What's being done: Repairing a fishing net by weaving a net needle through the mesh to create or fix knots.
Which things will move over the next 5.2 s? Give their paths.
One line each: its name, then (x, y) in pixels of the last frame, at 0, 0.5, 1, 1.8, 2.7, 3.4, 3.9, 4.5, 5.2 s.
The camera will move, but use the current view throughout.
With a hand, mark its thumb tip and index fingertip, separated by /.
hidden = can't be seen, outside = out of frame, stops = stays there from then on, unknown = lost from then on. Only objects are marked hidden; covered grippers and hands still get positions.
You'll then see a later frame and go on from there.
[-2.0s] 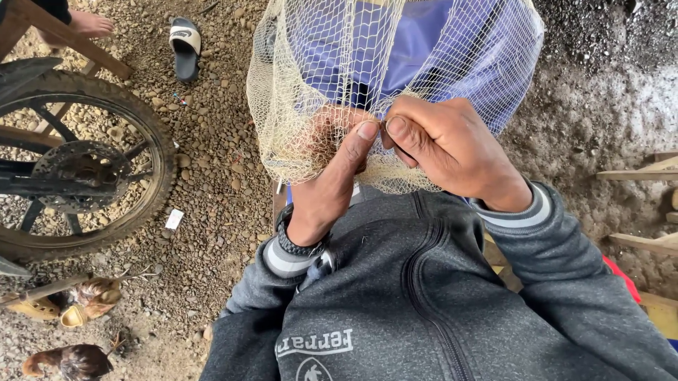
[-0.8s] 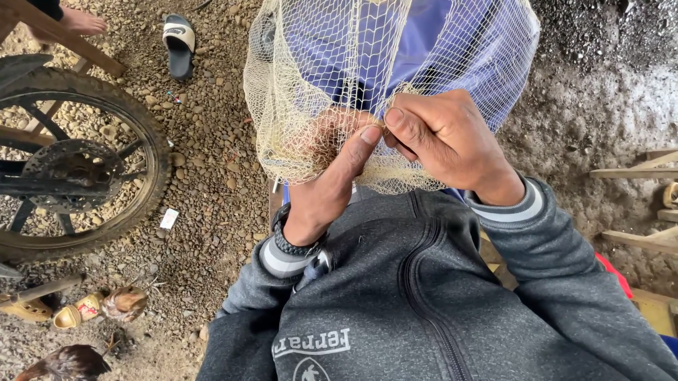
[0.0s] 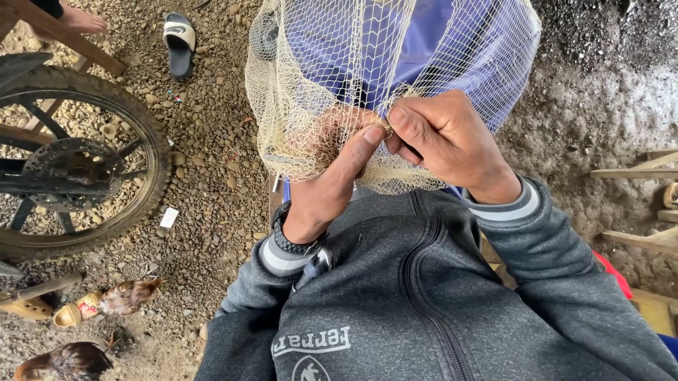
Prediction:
cream mesh fishing net: (385, 85) (385, 86) (385, 85) (375, 87) (349, 87) (365, 89) (364, 87) (348, 79) (350, 74)
knife with dark wooden handle: hidden hidden hidden (416, 137) (392, 59) (484, 20) outside stops
left hand: (368, 164)/(380, 126) (376, 155)/(380, 128) (386, 155)/(375, 128) (351, 154)/(339, 118) (324, 115)/(350, 103) (308, 109)/(334, 90) (301, 108)/(328, 106) (327, 116)/(349, 114) (339, 121)/(363, 112)
right hand: (395, 108)/(379, 145) (392, 113)/(385, 153) (402, 107)/(387, 152) (406, 91)/(389, 135) (376, 116)/(380, 56) (408, 38)/(424, 18) (394, 14)/(424, 21) (349, 95)/(374, 44) (356, 126)/(363, 68)

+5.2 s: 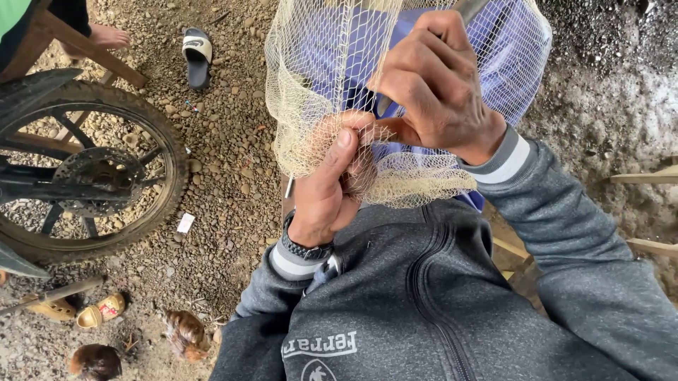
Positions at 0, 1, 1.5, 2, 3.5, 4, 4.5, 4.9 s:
cream mesh fishing net: (360, 87) (374, 91) (380, 87) (382, 88) (382, 84) (380, 83) (381, 84) (388, 101)
knife with dark wooden handle: (467, 11) (492, 118) (445, 195) (442, 205) (440, 169) (432, 170) (441, 165) (608, 179)
small scrap of cream netting: hidden hidden hidden hidden hidden hidden (406, 120) (596, 129)
left hand: (350, 131)/(373, 122) (362, 163)/(362, 137) (359, 167)/(379, 134) (336, 168)/(378, 139) (375, 146)/(386, 137) (383, 146)/(400, 122) (386, 145)/(394, 116) (306, 114)/(328, 80)
right hand: (367, 136)/(373, 81) (430, 113)/(439, 90) (422, 135)/(407, 121) (401, 142)/(379, 129) (403, 139)/(418, 72) (398, 137)/(408, 76) (421, 112)/(434, 61) outside/(675, 107)

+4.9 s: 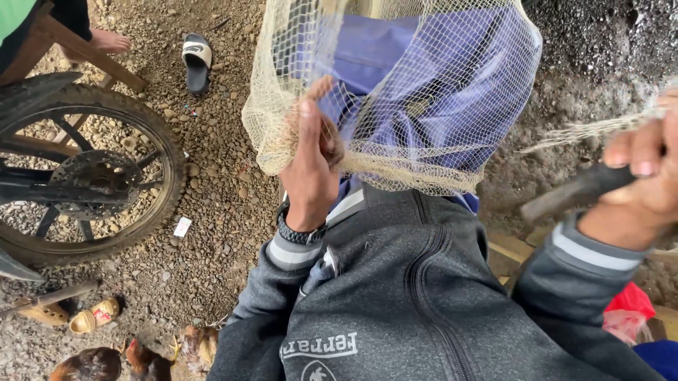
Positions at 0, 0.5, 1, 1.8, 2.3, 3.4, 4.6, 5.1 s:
cream mesh fishing net: (387, 101) (385, 96) (401, 86) (386, 88) (375, 88) (395, 88) (378, 86) (377, 87)
knife with dark wooden handle: (604, 180) (603, 188) (515, 149) (519, 146) (496, 162) (575, 184) (538, 175) (533, 175)
small scrap of cream netting: (591, 130) (586, 152) hidden hidden hidden hidden hidden hidden
left hand: (305, 112)/(327, 79) (295, 134)/(271, 96) (357, 139)/(266, 112) (316, 180)/(251, 87) (310, 191)/(273, 106) (300, 130)/(248, 100) (286, 123)/(233, 98) (287, 126)/(233, 98)
right hand: (674, 115)/(669, 109) (630, 144)/(665, 143) (504, 96)/(552, 63) (512, 102)/(562, 72) (502, 101)/(523, 71) (580, 147)/(604, 122) (537, 139)/(555, 114) (530, 139)/(549, 113)

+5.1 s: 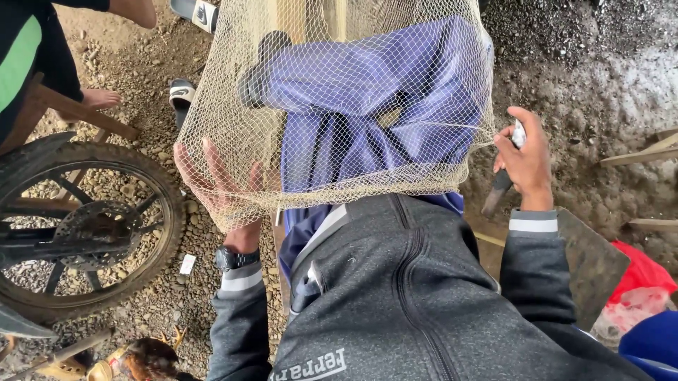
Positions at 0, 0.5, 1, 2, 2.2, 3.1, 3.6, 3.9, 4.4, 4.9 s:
knife with dark wooden handle: (505, 170) (499, 171) (497, 171) (492, 171) (492, 171) (486, 171) stops
right hand: (496, 137)/(509, 110) (493, 138)/(505, 111) (491, 139)/(504, 110) (486, 139)/(499, 110) (485, 138)/(497, 109) (479, 138)/(491, 111) stops

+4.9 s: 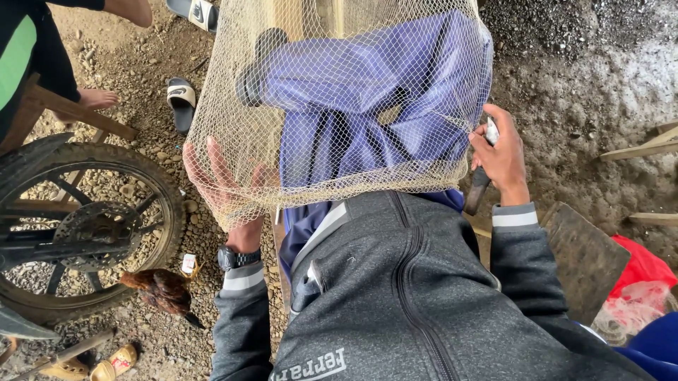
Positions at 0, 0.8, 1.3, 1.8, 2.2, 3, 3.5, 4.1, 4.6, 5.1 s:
knife with dark wooden handle: (482, 167) (480, 168) (479, 168) (477, 169) (477, 169) (476, 169) (476, 168) (513, 138) (368, 87) (376, 124)
left hand: (266, 161)/(210, 137) (271, 157)/(217, 134) (269, 157)/(212, 135) (267, 158)/(213, 136) (268, 161)/(215, 137) (270, 162)/(213, 136) (271, 170)/(216, 141) (248, 167)/(204, 151) (257, 174)/(211, 158) (261, 182)/(219, 161)
right hand: (475, 134)/(488, 107) (473, 136)/(487, 107) (471, 135)/(485, 108) (470, 136)/(485, 107) (469, 135)/(484, 107) (468, 135)/(484, 107) (468, 136)/(484, 107) (502, 85)/(518, 48) (322, 52)/outside (331, 92)/(332, 48)

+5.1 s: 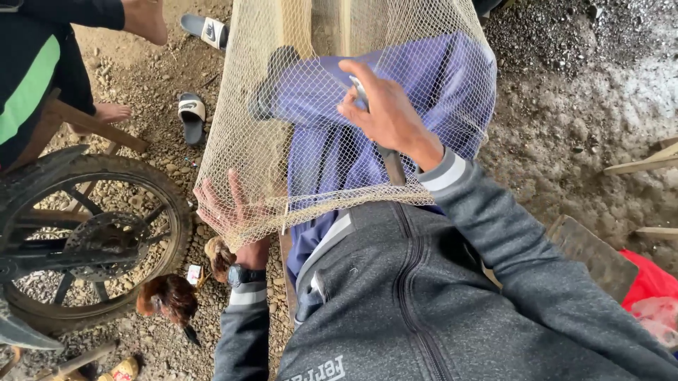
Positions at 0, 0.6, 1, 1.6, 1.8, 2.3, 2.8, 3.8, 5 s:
cream mesh fishing net: (337, 121) (337, 122) (337, 122) (338, 123) (339, 123) (339, 123) (340, 122) (346, 111) (374, 95)
knife with dark wooden handle: (381, 138) (390, 161) (400, 164) (402, 154) (401, 151) (401, 158) (402, 160) (400, 151) (489, 186)
left hand: (270, 193)/(230, 173) (278, 193)/(240, 167) (267, 189)/(235, 167) (281, 184)/(249, 170) (274, 184)/(237, 168) (268, 186)/(250, 174) (270, 184)/(234, 165) (274, 191)/(245, 164) (312, 88)/(350, 76)
right hand: (339, 108)/(340, 67) (351, 135)/(341, 99) (364, 140)/(357, 99) (368, 115)/(380, 72) (367, 114)/(385, 66) (368, 123)/(383, 77) (373, 124)/(381, 82) (364, 119)/(362, 86) (451, 198)/(445, 152)

